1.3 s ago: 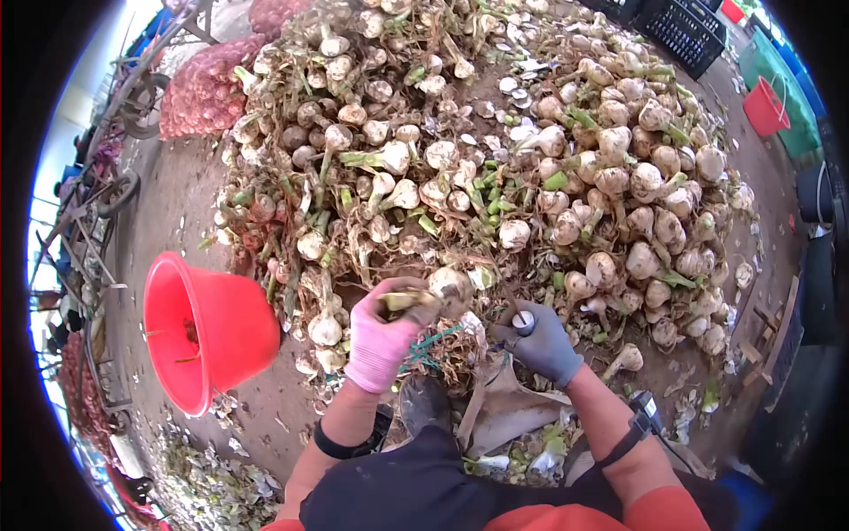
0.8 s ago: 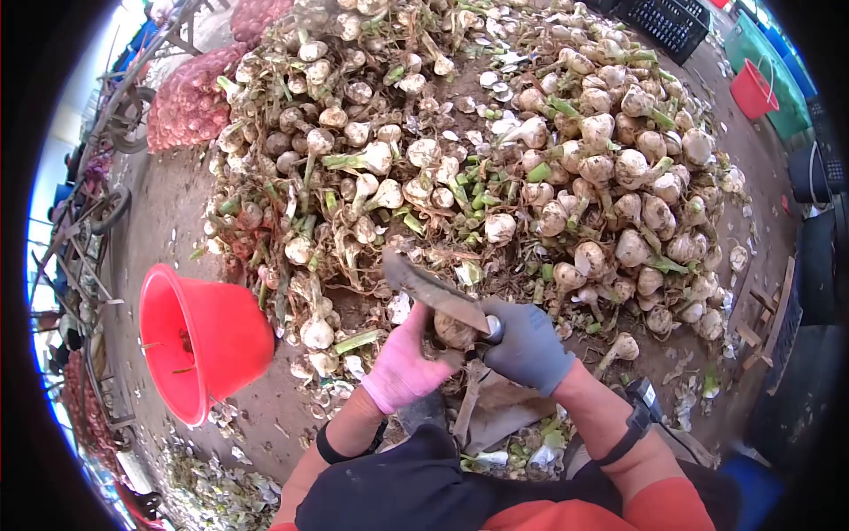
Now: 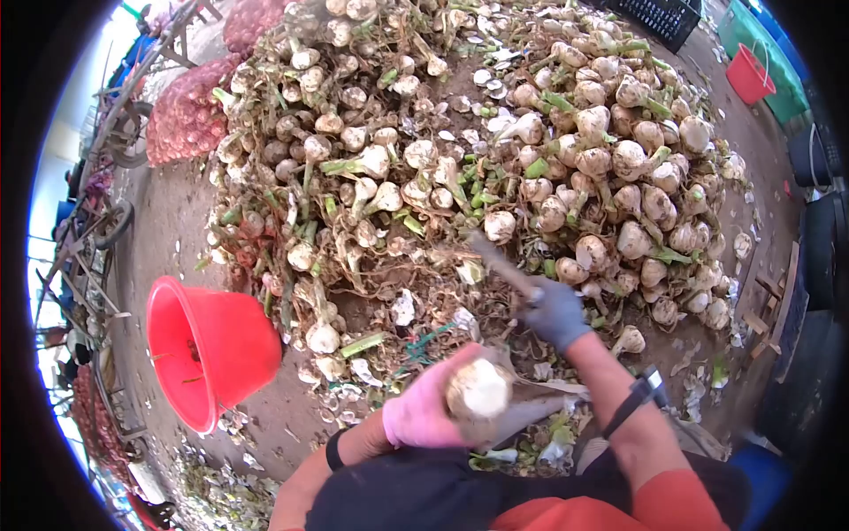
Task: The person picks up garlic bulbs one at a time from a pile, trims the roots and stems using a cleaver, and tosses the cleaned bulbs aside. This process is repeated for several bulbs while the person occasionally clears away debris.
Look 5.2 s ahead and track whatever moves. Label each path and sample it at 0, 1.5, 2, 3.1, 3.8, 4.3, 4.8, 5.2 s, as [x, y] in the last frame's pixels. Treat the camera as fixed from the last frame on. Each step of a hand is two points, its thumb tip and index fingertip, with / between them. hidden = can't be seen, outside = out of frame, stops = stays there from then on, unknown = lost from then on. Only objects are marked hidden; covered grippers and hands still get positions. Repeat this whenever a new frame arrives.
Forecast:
steel cleaver: [499, 263] [420, 327] [425, 363] [526, 292] [470, 271] [421, 317] [492, 266] [468, 282]
garlic bulb: hidden [432, 301] [441, 323] [403, 292] hidden hidden hidden hidden
garlic bulb: hidden hidden hidden hidden [425, 279] [438, 291] [461, 343] [404, 287]
left hand: [483, 391]/[495, 354] [456, 352]/[451, 300] [412, 311]/[458, 307] [414, 295]/[426, 286] [424, 302]/[411, 275] [462, 324]/[447, 273] [476, 350]/[460, 303] [433, 302]/[411, 268]
right hand: [520, 302]/[522, 292] [481, 354]/[472, 329] [470, 358]/[473, 334] [512, 322]/[516, 317] [484, 328]/[490, 318] [480, 350]/[476, 332] [504, 318]/[503, 307] [484, 326]/[491, 313]

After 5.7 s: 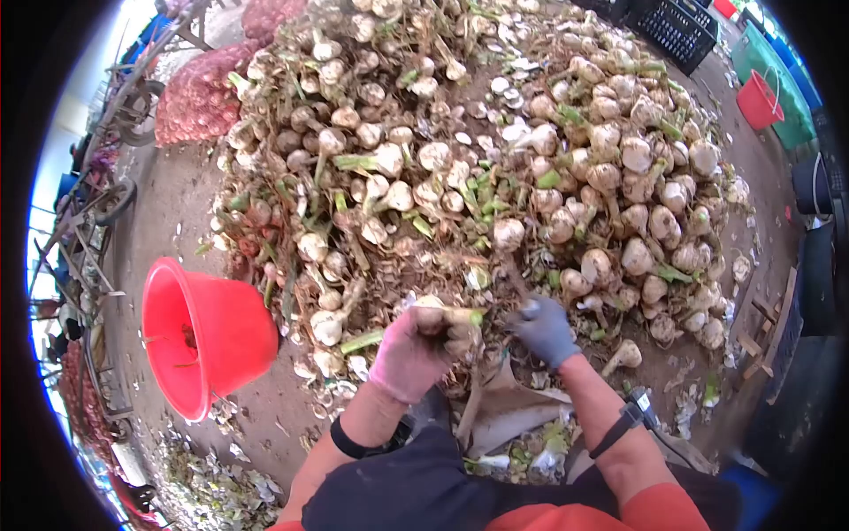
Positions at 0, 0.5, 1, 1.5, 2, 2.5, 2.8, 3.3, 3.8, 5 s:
steel cleaver: [515, 279] [522, 258] [456, 289] [502, 275] [472, 291] [421, 353] [435, 372] [529, 313] [508, 273] [498, 269]
large garlic bulb: [326, 327] [319, 321] [399, 305] [403, 294] [434, 290] [445, 308] [455, 326] [493, 284] hidden hidden
small garlic bulb: [330, 299] [330, 299] [330, 299] [330, 299] [330, 299] [330, 299] [330, 299] [330, 299] [364, 309] [436, 302]
left hand: [427, 307]/[440, 308] [356, 311]/[330, 280] [410, 315]/[391, 280] [418, 304]/[396, 264] [467, 320]/[431, 270] [476, 351]/[442, 271] [477, 357]/[461, 298] [504, 334]/[476, 259] [370, 325]/[360, 302] [456, 318]/[432, 280]
right hand: [506, 320]/[511, 311] [501, 321]/[507, 319] [470, 345]/[474, 326] [485, 340]/[489, 338] [462, 367]/[462, 361] [483, 366]/[484, 349] [478, 358]/[487, 347] [510, 327]/[510, 323] [493, 331]/[500, 329] [506, 323]/[511, 307]

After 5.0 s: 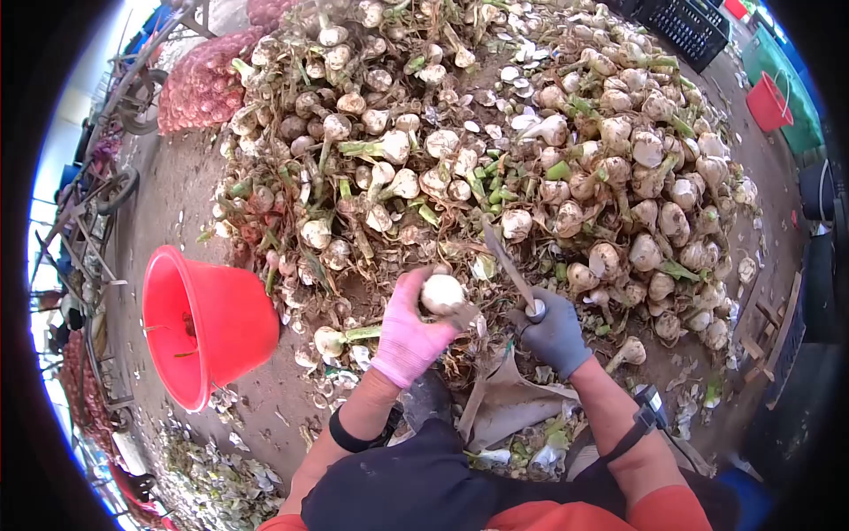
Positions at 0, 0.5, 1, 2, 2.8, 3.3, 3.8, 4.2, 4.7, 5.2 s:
steel cleaver: [505, 260] [479, 293] [517, 256] [480, 285] [442, 310] [436, 360] [544, 303] [587, 258] [574, 252] [518, 255]
small garlic bulb: [442, 293] [431, 310] hidden hidden hidden hidden hidden hidden hidden hidden
garlic bulb with green stem: [329, 341] [329, 341] [329, 341] [410, 307] [455, 299] [460, 316] [462, 306] [663, 64] hidden hidden
left hand: [461, 310]/[438, 270] [422, 300]/[441, 296] [382, 304]/[356, 267] [444, 327]/[442, 308] [478, 346]/[457, 278] [485, 356]/[460, 293] [491, 337]/[466, 289] [549, 246]/[556, 217] [303, 288]/[288, 270] [323, 361]/[302, 351]
right hand: [512, 316]/[518, 300] [499, 329]/[504, 317] [505, 325]/[509, 320] [507, 328]/[508, 309] [496, 347]/[488, 325] [489, 359]/[490, 344] [526, 323]/[530, 317] [542, 306]/[547, 306] [533, 302]/[539, 302] [487, 319]/[495, 319]

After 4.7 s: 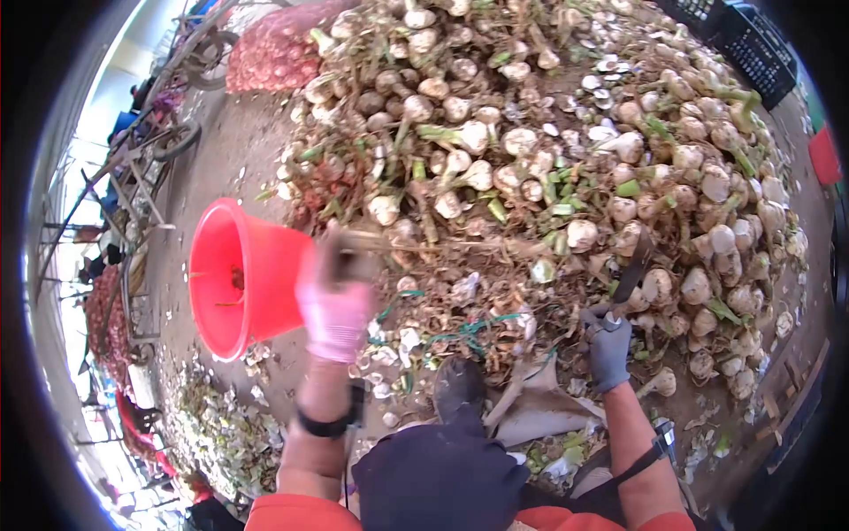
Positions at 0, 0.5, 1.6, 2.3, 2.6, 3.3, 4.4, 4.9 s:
steel cleaver: [631, 272] [580, 265] [469, 345] [552, 281] [493, 347] [500, 323] [562, 286] [494, 314]
garlic bulb: [354, 326] [352, 325] [499, 310] [490, 293] [467, 282] [498, 304] hidden hidden
garlic bulb with green stem: [383, 210] [383, 210] [383, 210] [383, 210] [383, 210] [383, 210] [416, 257] [461, 304]
left hand: [368, 261]/[356, 241] [365, 334]/[347, 321] [518, 347]/[499, 291] [500, 309]/[486, 265] [447, 256]/[488, 267] [478, 279]/[517, 298] [428, 266]/[413, 239] [481, 319]/[485, 279]
right hand: [584, 314]/[590, 315] [539, 322]/[546, 324] [517, 361]/[525, 354] [549, 331]/[557, 320] [524, 358]/[528, 342] [532, 342]/[541, 335] [543, 329]/[552, 324] [525, 344]/[525, 322]

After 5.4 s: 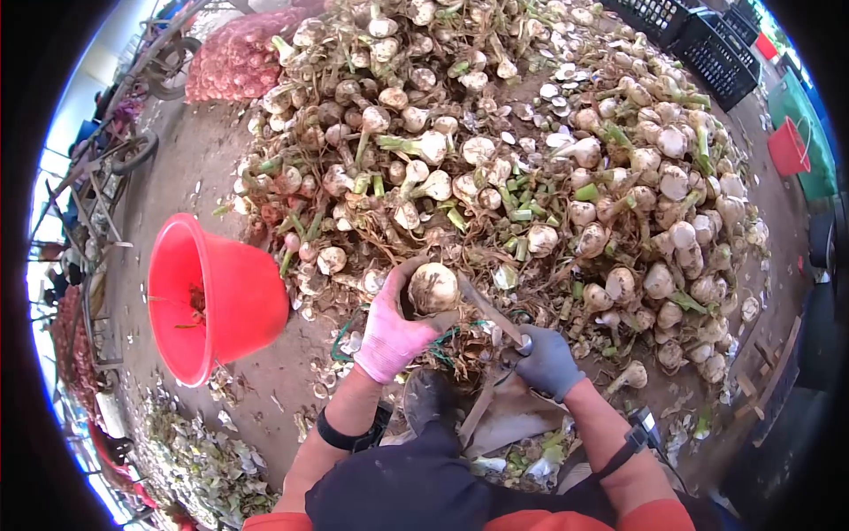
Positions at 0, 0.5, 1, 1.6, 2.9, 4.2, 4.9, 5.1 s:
steel cleaver: [488, 309] [439, 348] [462, 360] [537, 305] [490, 304] [543, 266] [532, 269] [540, 264]
garlic bulb with green stem: [432, 288] [468, 311] [479, 330] [674, 133] hidden hidden hidden hidden
garlic bulb: [374, 281] [374, 281] [374, 281] [374, 281] [473, 339] [644, 152] hidden hidden
small garlic bulb: [406, 216] [406, 216] [406, 216] [406, 216] [406, 216] [406, 216] [421, 250] [215, 224]
left hand: [455, 318]/[432, 266] [491, 350]/[470, 289] [498, 366]/[478, 312] [470, 297]/[450, 216] [502, 359]/[483, 318] [477, 243]/[467, 204] [384, 236]/[425, 241] [211, 245]/[239, 214]
right hand: [503, 350]/[513, 339] [501, 367]/[496, 349] [507, 347]/[516, 338] [515, 337]/[519, 333] [507, 338]/[518, 331] [518, 325]/[523, 324] [512, 330]/[517, 327] [513, 331]/[519, 326]

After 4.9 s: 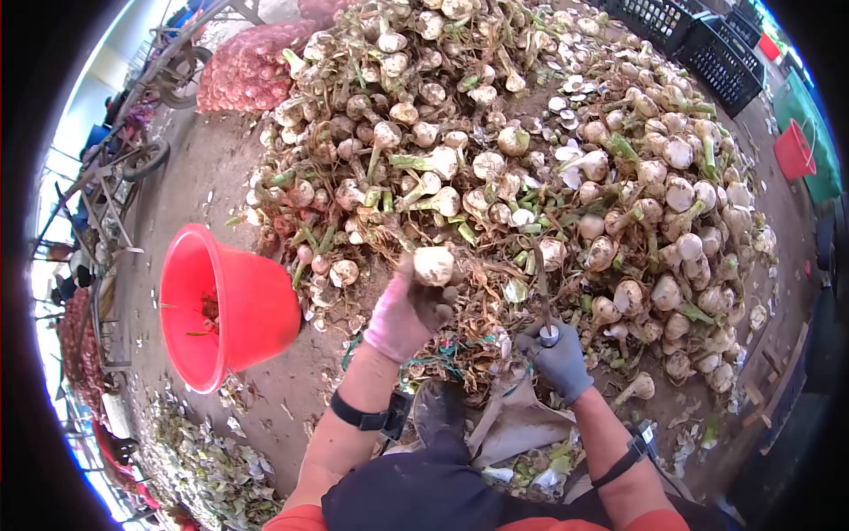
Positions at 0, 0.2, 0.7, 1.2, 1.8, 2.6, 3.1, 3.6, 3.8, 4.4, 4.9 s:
steel cleaver: [541, 283] [548, 278] [544, 276] [471, 317] [509, 292] [454, 362] [544, 291] [551, 290] [515, 295] [506, 312] [514, 366]
small garlic bulb: [432, 265] [230, 238] hidden hidden hidden hidden hidden hidden hidden hidden hidden
garlic bulb: hidden hidden [371, 230] [445, 314] [486, 294] [480, 326] [475, 314] hidden hidden hidden hidden
small garlic bulb with long stem: hidden hidden hidden [400, 284] [400, 284] [400, 284] [400, 284] [393, 287] [424, 304] [456, 329] hidden
left hand: [396, 252]/[436, 256] [227, 259]/[254, 228] [381, 238]/[373, 224] [466, 332]/[469, 304] [449, 322]/[450, 304] [504, 373]/[482, 305] [510, 338]/[485, 300] [411, 291]/[401, 267] [442, 306]/[441, 291] [472, 341]/[466, 307] [446, 285]/[442, 277]
right hand: [521, 343]/[526, 340] [522, 343]/[528, 339] [518, 341]/[521, 338] [501, 350]/[509, 339] [512, 344]/[520, 340] [501, 376]/[507, 360] [551, 334]/[556, 320] [529, 345]/[534, 342] [516, 348]/[524, 340] [522, 351]/[528, 337] [513, 373]/[516, 370]

